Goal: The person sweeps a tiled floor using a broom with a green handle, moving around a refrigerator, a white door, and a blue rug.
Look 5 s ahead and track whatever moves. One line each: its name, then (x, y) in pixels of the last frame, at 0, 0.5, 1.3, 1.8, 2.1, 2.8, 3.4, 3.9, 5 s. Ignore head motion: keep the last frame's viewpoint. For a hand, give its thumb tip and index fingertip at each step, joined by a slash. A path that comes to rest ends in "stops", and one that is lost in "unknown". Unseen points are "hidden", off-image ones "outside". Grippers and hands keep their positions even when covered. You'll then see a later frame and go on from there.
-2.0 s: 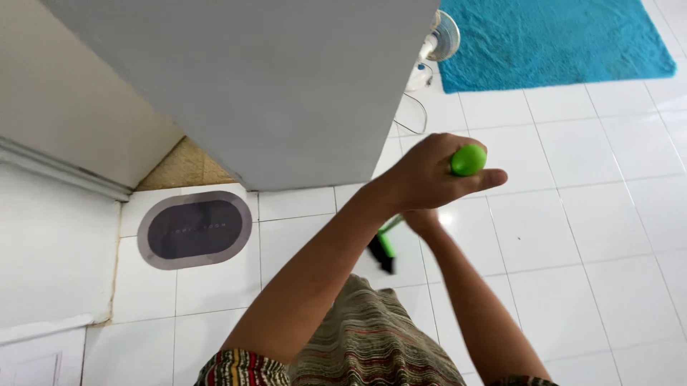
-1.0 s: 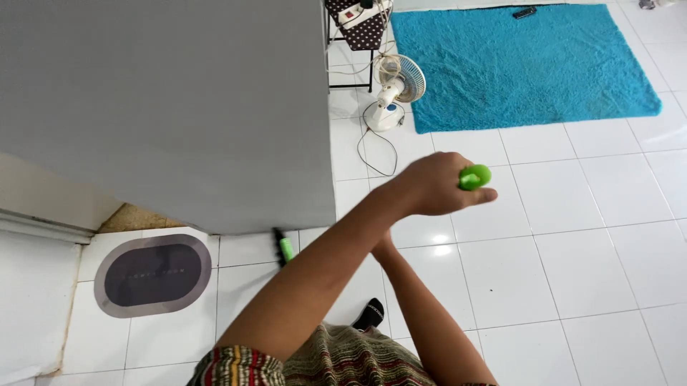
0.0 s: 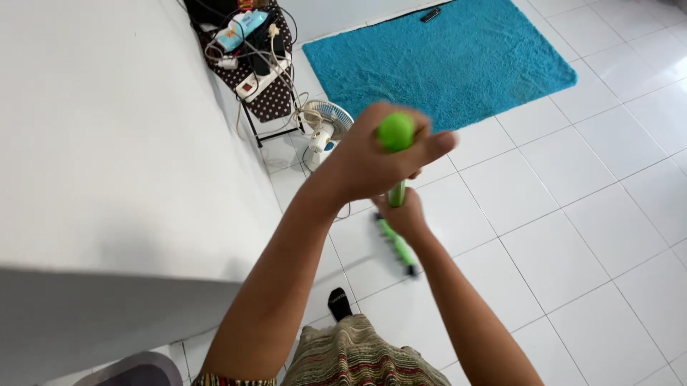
green-handled broom with black bristles: (396, 199) (407, 175) (485, 50) (545, 59) (556, 48) outside (649, 104) (559, 225) (684, 253)
left hand: (448, 150)/(402, 165) (494, 117)/(453, 127) outside outside/(590, 3) outside/(576, 2) outside (678, 87)/(686, 87) (648, 188)/(632, 172) outside
right hand: (373, 197)/(381, 205) (397, 173)/(401, 159) (447, 81)/(449, 85) (509, 75)/(512, 63) (520, 81)/(527, 80) (543, 26)/(550, 26) (624, 127)/(610, 138) (537, 261)/(537, 267) (631, 284)/(601, 279)

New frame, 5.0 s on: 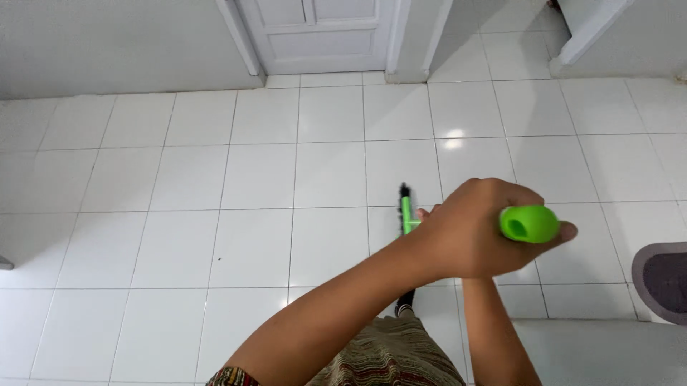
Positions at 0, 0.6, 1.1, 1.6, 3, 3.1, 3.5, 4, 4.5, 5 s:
green-handled broom with black bristles: (440, 223) (474, 129) (422, 90) (454, 35) outside outside outside outside outside outside
left hand: (557, 244)/(513, 245) (522, 76)/(496, 98) (527, 43)/(508, 58) outside outside outside outside outside outside outside
right hand: (420, 213)/(439, 227) (438, 144)/(433, 138) (391, 106)/(399, 118) (428, 78)/(429, 79) (383, 3)/(381, 8) (369, 10)/(370, 17) outside/(341, 1) outside (240, 25)/(244, 30) outside

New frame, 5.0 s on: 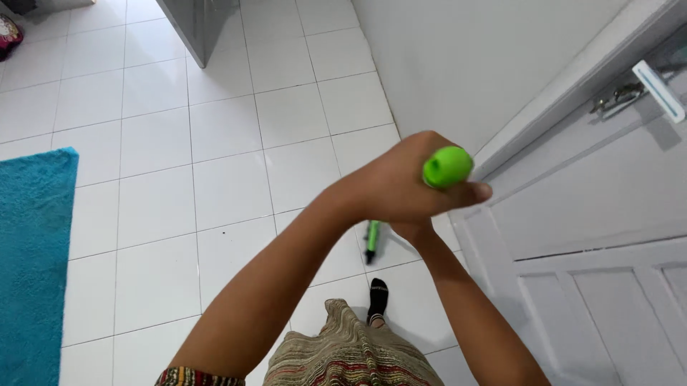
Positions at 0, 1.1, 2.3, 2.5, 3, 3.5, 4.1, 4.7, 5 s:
green-handled broom with black bristles: (403, 209) (353, 91) (235, 21) outside outside outside (256, 51) (358, 189) (357, 229)
left hand: (478, 198)/(429, 196) (457, 50)/(441, 57) outside outside outside outside (314, 14)/(296, 18) (322, 78)/(332, 127) (324, 112)/(324, 140)
right hand: (380, 199)/(389, 180) (344, 115)/(347, 120) (244, 50)/(252, 57) (272, 20)/(275, 23) (279, 16)/(280, 17) (237, 22)/(240, 25) (262, 73)/(255, 76) (355, 227)/(330, 243) (352, 255)/(339, 261)

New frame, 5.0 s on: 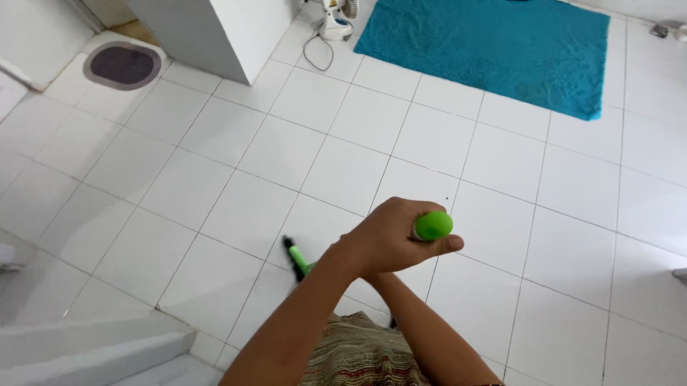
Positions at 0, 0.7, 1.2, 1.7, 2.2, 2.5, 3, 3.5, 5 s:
green-handled broom with black bristles: (349, 252) (419, 189) (422, 182) (399, 140) (239, 119) (278, 101) (294, 49) outside outside
left hand: (465, 247)/(440, 243) (466, 155)/(424, 176) (524, 116)/(479, 135) (392, 108)/(363, 121) (274, 19)/(252, 41) (256, 25)/(244, 47) outside/(249, 5) outside outside
right hand: (340, 253)/(342, 240) (393, 195)/(397, 190) (390, 189)/(388, 181) (392, 156)/(396, 156) (248, 150)/(248, 139) (283, 119)/(284, 116) (307, 83)/(316, 88) (270, 32)/(272, 26) (295, 18)/(300, 15)

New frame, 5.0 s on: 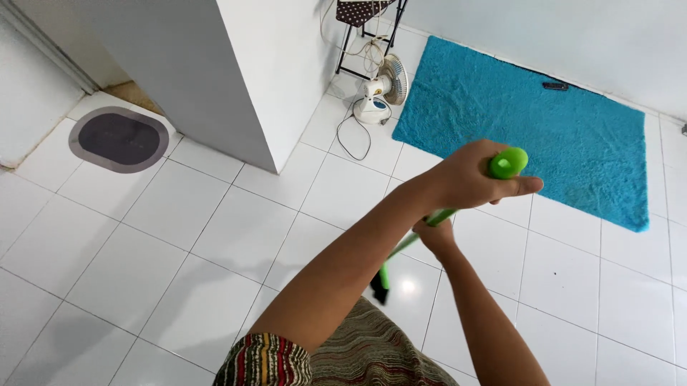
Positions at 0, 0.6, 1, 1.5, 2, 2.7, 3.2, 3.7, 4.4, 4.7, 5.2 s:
green-handled broom with black bristles: (434, 220) (426, 203) (340, 202) (422, 204) (439, 128) (460, 112) (419, 74) (360, 37) (473, 60) (495, 0) (548, 61)
left hand: (536, 193)/(493, 190) (487, 150)/(448, 166) (478, 173)/(444, 175) (471, 183)/(439, 184) (474, 56)/(450, 76) (537, 42)/(502, 53) (425, 7)/(410, 23) outside outside/(471, 3) outside outside/(605, 3)
right hand: (412, 222)/(415, 214) (405, 205)/(425, 216) (334, 199)/(344, 198) (405, 199)/(413, 189) (419, 149)/(428, 155) (438, 130)/(445, 120) (408, 110)/(418, 117) (350, 81)/(352, 76) (458, 96)/(466, 101) (462, 35)/(464, 34) (519, 88)/(529, 82)

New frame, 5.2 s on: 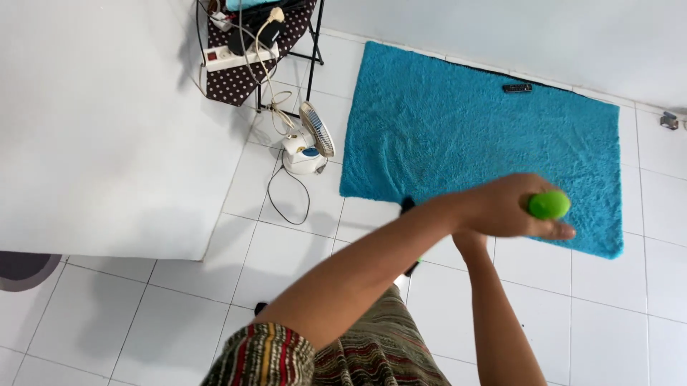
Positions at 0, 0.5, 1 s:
green-handled broom with black bristles: (467, 225) (386, 201) (142, 185)
left hand: (573, 241)/(528, 226) (407, 170)/(365, 172) (95, 160)/(86, 152)
right hand: (446, 213)/(458, 199) (375, 201)/(389, 214) (151, 195)/(164, 194)

